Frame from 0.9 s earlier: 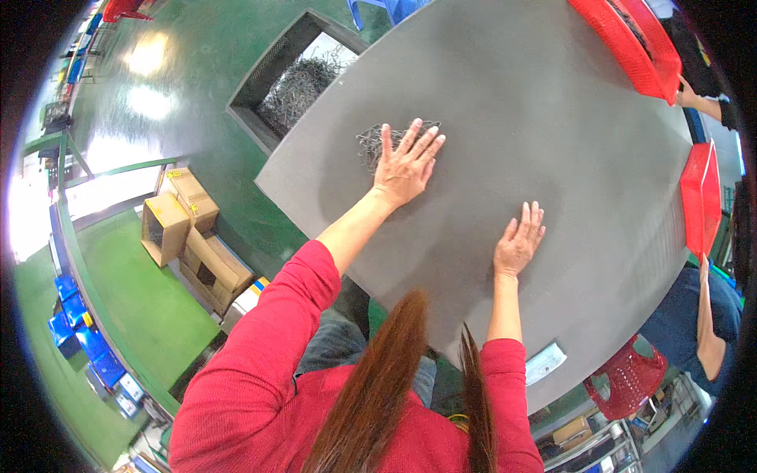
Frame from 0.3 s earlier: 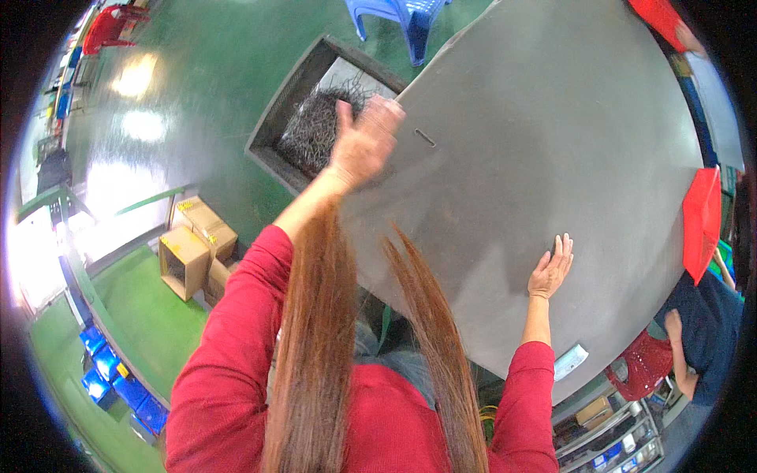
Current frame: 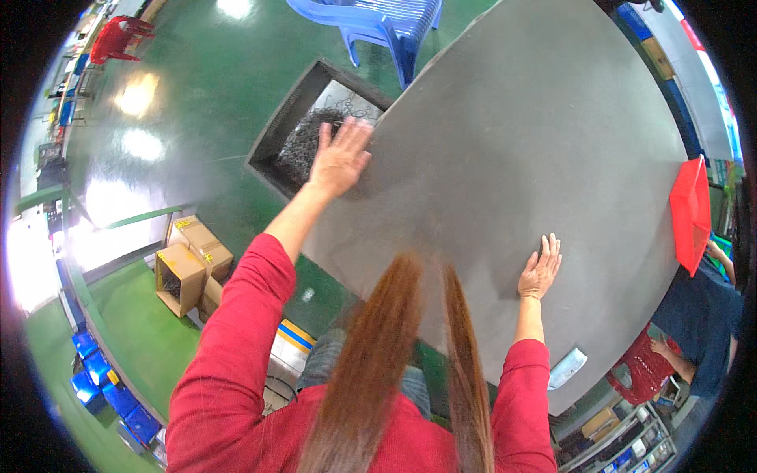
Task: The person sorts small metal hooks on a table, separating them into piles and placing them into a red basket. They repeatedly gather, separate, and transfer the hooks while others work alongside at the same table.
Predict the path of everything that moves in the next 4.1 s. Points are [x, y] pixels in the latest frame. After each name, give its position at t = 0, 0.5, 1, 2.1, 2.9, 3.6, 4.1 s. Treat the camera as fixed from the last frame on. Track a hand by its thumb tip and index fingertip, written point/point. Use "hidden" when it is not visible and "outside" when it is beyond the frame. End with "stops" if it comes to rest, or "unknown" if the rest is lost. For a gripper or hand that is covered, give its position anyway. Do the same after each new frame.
blue plastic armchair: [378, 21] [378, 21] [378, 21] [378, 21] outside outside outside
left hand: [365, 158]/[370, 130] [288, 335]/[274, 325] [252, 349]/[253, 344] [142, 169]/[147, 169] outside outside outside

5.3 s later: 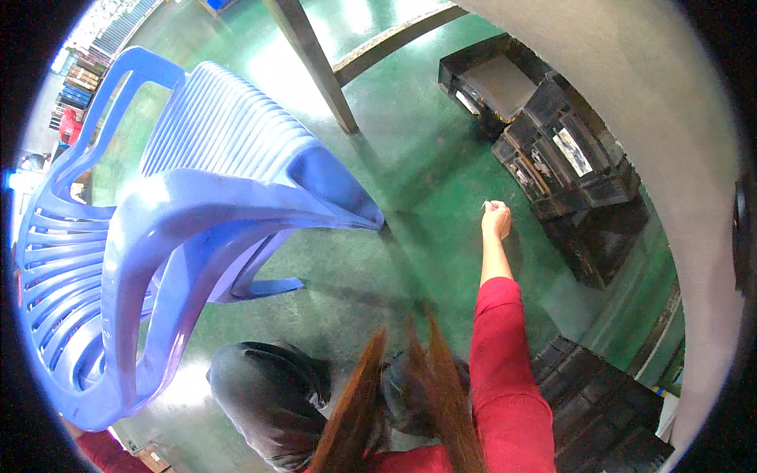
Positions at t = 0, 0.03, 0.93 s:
blue plastic armchair: [183, 225] [183, 225] [200, 229]
left hand: [52, 314]/[54, 305] [50, 316]/[53, 307] [34, 287]/[43, 275]
right hand: [487, 204]/[492, 203] [482, 204]/[487, 204] [377, 296]/[354, 282]

